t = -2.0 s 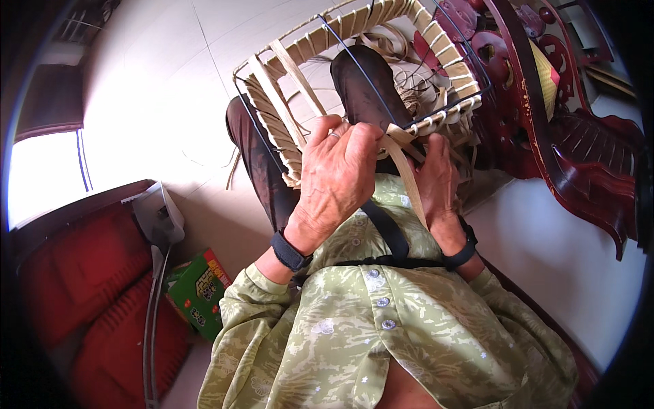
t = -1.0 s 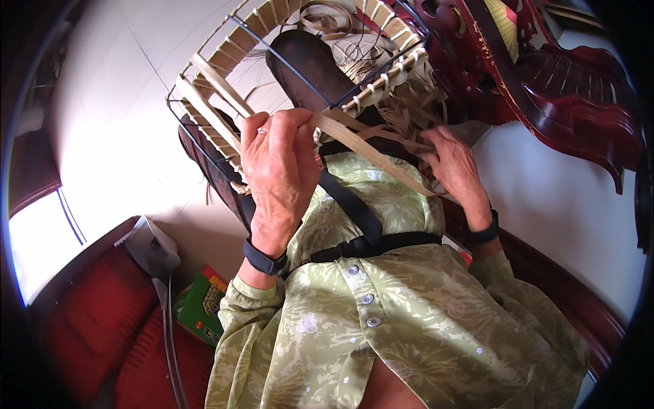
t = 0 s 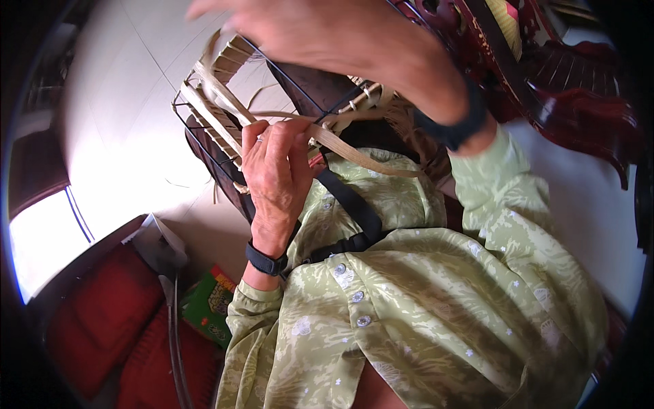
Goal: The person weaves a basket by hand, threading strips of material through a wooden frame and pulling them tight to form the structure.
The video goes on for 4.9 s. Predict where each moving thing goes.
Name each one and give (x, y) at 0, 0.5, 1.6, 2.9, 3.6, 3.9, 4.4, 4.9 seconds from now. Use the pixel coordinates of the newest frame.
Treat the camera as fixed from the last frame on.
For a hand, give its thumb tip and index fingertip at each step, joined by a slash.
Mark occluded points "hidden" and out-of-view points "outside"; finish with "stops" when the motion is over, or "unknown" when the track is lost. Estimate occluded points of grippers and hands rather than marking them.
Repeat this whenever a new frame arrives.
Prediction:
long flat tan weaving strip: (353, 153) (342, 150) (369, 112) (379, 66) (375, 128) (367, 113) (351, 126) (349, 134)
left hand: (299, 130)/(305, 122) (302, 126)/(306, 122) (314, 138)/(321, 132) (311, 136)/(322, 129) (309, 130)/(316, 123) stops
right hand: (275, 17)/(281, 21) (362, 138)/(362, 132) (445, 115)/(411, 98) outside (453, 143)/(456, 145) (420, 132)/(418, 129) (370, 123)/(371, 136) (365, 145)/(371, 159)

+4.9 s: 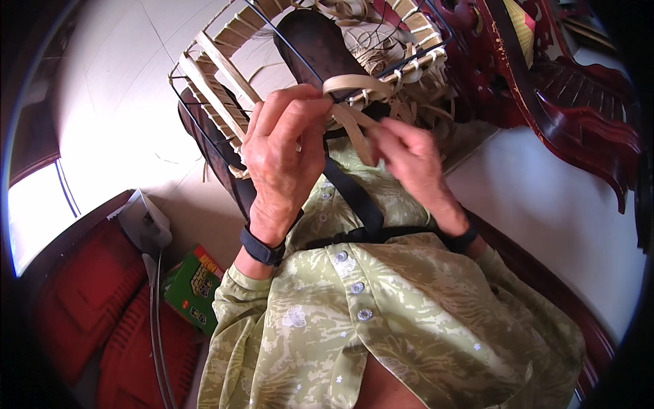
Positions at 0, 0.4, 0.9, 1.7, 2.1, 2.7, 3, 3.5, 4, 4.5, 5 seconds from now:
rectangular wire basket frame with woven rim: (307, 56) (311, 53) (305, 55) (311, 55) (309, 36) (308, 50) (306, 50) (314, 53) stops
long flat tan weaving strip: (358, 121) (394, 122) (358, 121) (361, 112) (350, 115) (394, 111) (404, 121) (371, 124) (354, 130) (379, 127) (354, 117)
right hand: (373, 134)/(377, 150) (482, 146)/(486, 148) (365, 133)/(369, 122) (390, 127)/(385, 119) (360, 132)/(361, 125) (471, 110)/(474, 129) (494, 142)/(493, 144) (402, 128)/(401, 121) (369, 139)/(368, 131) (482, 137)/(484, 141) (369, 135)/(359, 133)

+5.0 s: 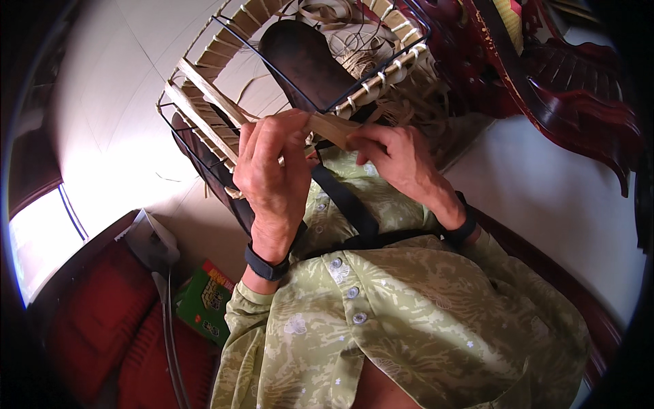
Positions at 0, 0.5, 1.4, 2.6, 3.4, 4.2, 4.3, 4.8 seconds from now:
rectangular wire basket frame with woven rim: (292, 72) (291, 73) (287, 71) (291, 71) (289, 72) (289, 75) (283, 81) (285, 103)
long flat tan weaving strip: (337, 129) (349, 100) (361, 127) (377, 125) (348, 126) (341, 136) (358, 143) (358, 175)
left hand: (295, 128)/(298, 120) (295, 130)/(299, 123) (296, 128)/(297, 121) (294, 128)/(295, 121) (291, 131)/(292, 124) (293, 134)/(294, 127) (295, 140)/(295, 133) (324, 176)/(325, 171)
right hand: (355, 143)/(346, 142) (350, 115)/(353, 109) (465, 128)/(467, 127) (469, 117)/(475, 118) (380, 125)/(376, 128) (368, 137)/(368, 128) (429, 134)/(430, 128) (385, 159)/(375, 141)

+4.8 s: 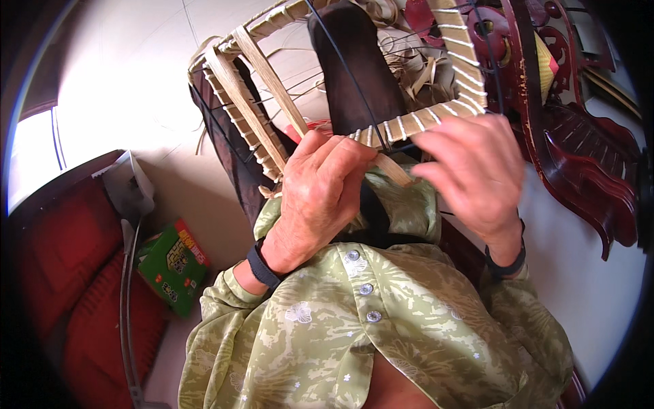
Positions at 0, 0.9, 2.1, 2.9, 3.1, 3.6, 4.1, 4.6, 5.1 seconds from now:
rectangular wire basket frame with woven rim: (345, 74) (342, 80) (348, 120) (345, 122) (356, 117) (371, 109) (372, 98) (368, 94) (364, 94)
long flat tan weaving strip: (394, 170) (408, 139) (376, 85) (389, 96) (388, 101) outside outside (297, 34) (297, 60)
left hand: (358, 160)/(366, 155) (267, 16)/(260, 7) (325, 89)/(307, 56) (307, 75)/(309, 64) (295, 71)/(299, 58) (281, 70)/(289, 56) (267, 71)/(273, 57) (256, 75)/(267, 62) (269, 67)/(275, 55)
right hand: (427, 162)/(431, 142) (395, 112)/(378, 122) (308, 27)/(317, 40) (366, 37)/(376, 26) (385, 144)/(413, 131) outside (403, 204)/(389, 200) (428, 190)/(417, 191) (334, 87)/(303, 62)

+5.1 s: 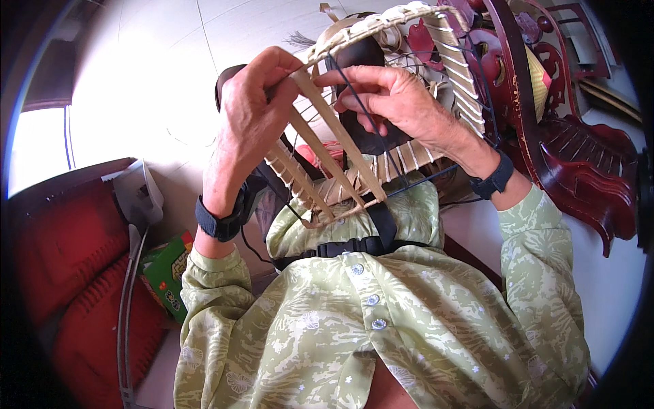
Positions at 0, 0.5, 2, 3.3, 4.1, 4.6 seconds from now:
rectangular wire basket frame with woven rim: (373, 107) (369, 113) (362, 120) (369, 124) (370, 123) (366, 117)
long flat tan weaving strip: (317, 77) (342, 102) (361, 166) (364, 175) (370, 186) (369, 177)
left hand: (293, 81)/(299, 71) (299, 81)/(304, 71) (372, 190)/(373, 187) (361, 186)/(371, 199) (349, 203)/(351, 188) (360, 215)/(370, 192)
right hand: (348, 101)/(322, 79) (365, 124)/(356, 117) (394, 180)/(387, 180) (397, 225)/(396, 218) (381, 207)/(374, 211) (385, 213)/(387, 208)

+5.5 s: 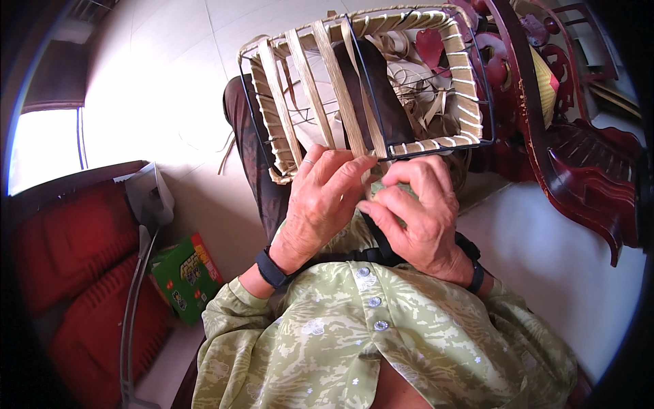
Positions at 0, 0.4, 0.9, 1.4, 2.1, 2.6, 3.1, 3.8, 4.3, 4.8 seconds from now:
rectangular wire basket frame with woven rim: (363, 90) (345, 70) (342, 63) (349, 60) (353, 72) (355, 70) (347, 68) (345, 69) (350, 74) (354, 75)
long flat tan weaving strip: (370, 179) (374, 197) (393, 145) (430, 145) (368, 167) (409, 175) (402, 162) (376, 165) (387, 171) (448, 152)
left hand: (352, 176)/(372, 157) (347, 149)/(352, 141) (339, 119)/(342, 113) (341, 130)/(349, 120) (338, 143)/(348, 130) (340, 145)/(348, 132) stops
right hand: (366, 205)/(384, 203) (363, 339)/(383, 315) (422, 154)/(422, 155) (472, 167)/(468, 182) (391, 152)/(404, 134) (489, 192)/(490, 187) (429, 173)/(430, 182) (392, 164)/(397, 166) (456, 156)/(456, 153) (523, 171)/(524, 175)

